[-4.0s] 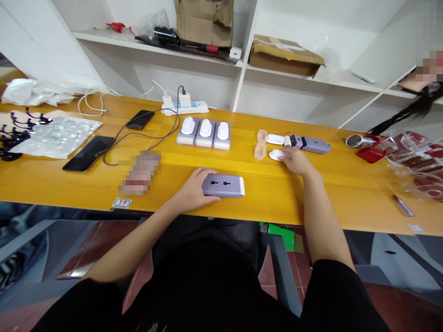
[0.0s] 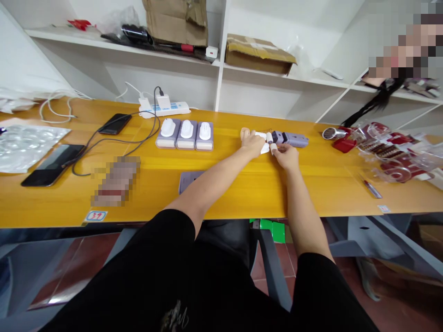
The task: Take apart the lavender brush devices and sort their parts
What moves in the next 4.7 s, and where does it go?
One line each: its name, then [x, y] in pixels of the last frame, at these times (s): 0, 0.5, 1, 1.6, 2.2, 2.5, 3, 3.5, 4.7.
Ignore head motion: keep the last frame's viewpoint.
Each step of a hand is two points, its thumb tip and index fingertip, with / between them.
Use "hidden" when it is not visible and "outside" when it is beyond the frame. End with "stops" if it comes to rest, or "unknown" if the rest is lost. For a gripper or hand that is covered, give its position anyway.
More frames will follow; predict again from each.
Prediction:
lavender device body: [197, 182] [197, 182] [203, 181] [213, 172] [213, 176] [195, 176] [209, 173] [209, 177] [186, 177]
lavender end cap: hidden hidden hidden [193, 172] [192, 176] [199, 156] [224, 172] [224, 175] [246, 178]
left hand: [258, 152]/[260, 147] [258, 147]/[264, 140] [200, 198]/[201, 167] [193, 178]/[194, 162] [195, 182]/[198, 168] [202, 160]/[199, 138] [213, 181]/[222, 159] [209, 184]/[216, 172] [195, 178]/[199, 171]
right hand: [273, 149]/[275, 147] [268, 149]/[274, 148] [262, 141]/[263, 141] [217, 182]/[216, 163] [219, 186]/[217, 166] [206, 194]/[211, 180] [220, 183]/[223, 170] [222, 185]/[222, 177] [244, 180]/[243, 178]

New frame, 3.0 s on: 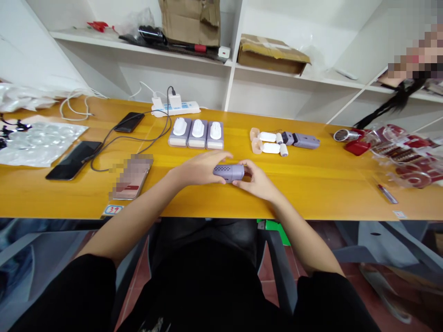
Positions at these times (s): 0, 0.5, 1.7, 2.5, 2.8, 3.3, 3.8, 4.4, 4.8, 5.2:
lavender device body: [223, 172] [222, 176] [200, 175] stops
lavender end cap: [238, 172] [237, 175] [259, 178] [263, 174] [259, 175] [269, 178] [299, 156] stops
thin metal spring: hidden hidden [235, 177] hidden hidden [251, 181] [251, 181] [253, 175] [254, 156] [250, 147]
left hand: [226, 181]/[235, 159] [222, 183]/[228, 171] [208, 176]/[211, 170] [252, 175]/[250, 171] [250, 177]/[247, 183] [251, 177]/[246, 184] [246, 187]/[242, 188] [246, 185]/[244, 185] [246, 162]/[247, 159] [244, 153]/[244, 149]
right hand: [232, 182]/[235, 169] [233, 184]/[233, 176] [256, 180]/[254, 179] [262, 175]/[256, 166] [257, 182]/[252, 165] [268, 186]/[267, 167] [298, 151]/[298, 154] [273, 150]/[270, 140] [271, 151]/[267, 142] [257, 156]/[253, 152]

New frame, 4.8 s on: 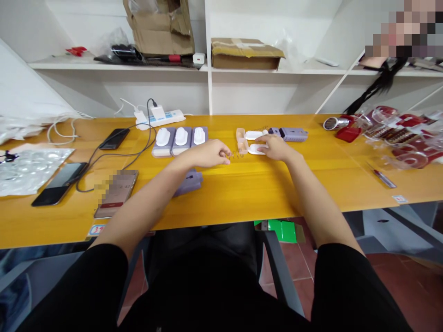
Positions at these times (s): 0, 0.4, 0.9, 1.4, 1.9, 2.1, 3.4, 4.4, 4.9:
lavender device body: [187, 183] [187, 183] [187, 183] [187, 183] [187, 183] [187, 183] [187, 183] [217, 189] [309, 156]
thin metal spring: [236, 157] [233, 148] [254, 135] hidden hidden hidden hidden hidden hidden
left hand: [228, 163]/[230, 160] [227, 155]/[228, 151] [246, 142]/[248, 137] [254, 144]/[255, 142] [249, 137]/[251, 136] [235, 139]/[239, 137] [180, 145]/[178, 144] [182, 155]/[181, 153] [190, 161]/[191, 160]
right hand: [257, 149]/[253, 141] [244, 156]/[240, 152] [266, 146]/[264, 137] [276, 143]/[275, 138] [272, 144]/[269, 141] [269, 142]/[265, 138] [248, 126]/[248, 125] [224, 200]/[212, 177] [317, 162]/[314, 149]

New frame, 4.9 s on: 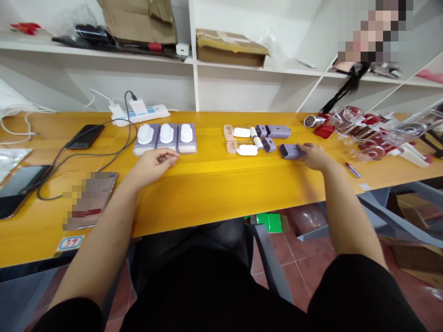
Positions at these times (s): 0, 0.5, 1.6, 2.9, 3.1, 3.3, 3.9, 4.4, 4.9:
lavender device body: [187, 137] [187, 137] [187, 137] [189, 189] [181, 189] [183, 189] stops
white oval brush pad: [186, 133] [186, 133] [186, 133] [189, 183] [179, 184] [181, 184] stops
translucent pink cap: [187, 148] [187, 148] [187, 148] [209, 184] [215, 180] [222, 170] [232, 158] [233, 160] [230, 162]
left hand: [178, 160]/[179, 158] [182, 164]/[183, 163] [183, 166]/[185, 166] [187, 204]/[183, 180] [181, 204]/[177, 180] [179, 204]/[175, 179] [179, 203]/[174, 177] [179, 203]/[174, 178] [182, 206]/[175, 180]
right hand: [300, 157]/[297, 144] [269, 145]/[263, 134] [253, 148]/[250, 131] [199, 205]/[194, 173] [206, 198]/[203, 170] [216, 180]/[217, 157] [230, 165]/[230, 152] [230, 163]/[232, 154] [188, 200]/[184, 177]

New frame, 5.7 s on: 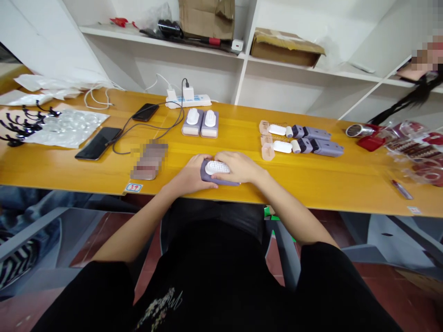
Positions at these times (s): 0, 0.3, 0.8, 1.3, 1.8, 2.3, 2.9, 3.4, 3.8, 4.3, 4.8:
white oval brush pad: [217, 168] [215, 168] [213, 167] [210, 167] [209, 168] [213, 166] [236, 151] [287, 160] stops
left hand: [217, 187]/[212, 158] [217, 186]/[210, 150] [219, 186]/[207, 148] [219, 185]/[209, 148] [218, 184]/[210, 151] [218, 184]/[212, 159] [216, 184]/[211, 156] [216, 183]/[212, 157] stops
right hand: [212, 177]/[215, 166] [208, 173]/[208, 164] [205, 175]/[206, 164] [206, 172]/[203, 164] [207, 168]/[204, 162] [208, 174]/[210, 162] [232, 161]/[233, 152] [284, 158]/[282, 152] [280, 149]/[275, 139] [282, 145]/[278, 134] [233, 183]/[233, 162]

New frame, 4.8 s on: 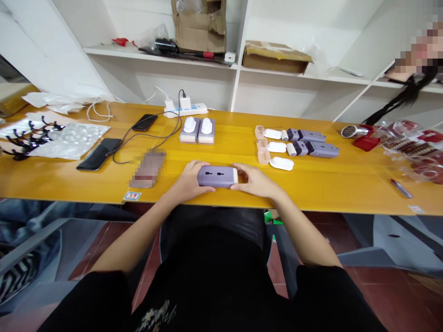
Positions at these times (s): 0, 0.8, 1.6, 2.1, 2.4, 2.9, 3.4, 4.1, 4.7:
lavender device body: [216, 176] [213, 177] [212, 182] [213, 178] [216, 174] [218, 172] [218, 172] [223, 170] [215, 173]
small white roller head: [235, 175] [236, 174] [236, 174] [279, 156] [300, 164] [297, 161] stops
left hand: [214, 188]/[210, 164] [224, 188]/[239, 169] [227, 190]/[235, 170] [226, 186]/[233, 168] [230, 181]/[237, 167] [224, 174]/[229, 154] [212, 187]/[216, 159] [219, 179]/[213, 147] [217, 173]/[221, 158]
right hand: [230, 187]/[230, 166] [231, 182]/[235, 172] [234, 179]/[236, 176] [277, 159]/[277, 156] [300, 160]/[302, 164] [294, 161]/[299, 155] [288, 161]/[287, 156] [228, 172]/[230, 169] [234, 166]/[232, 158]

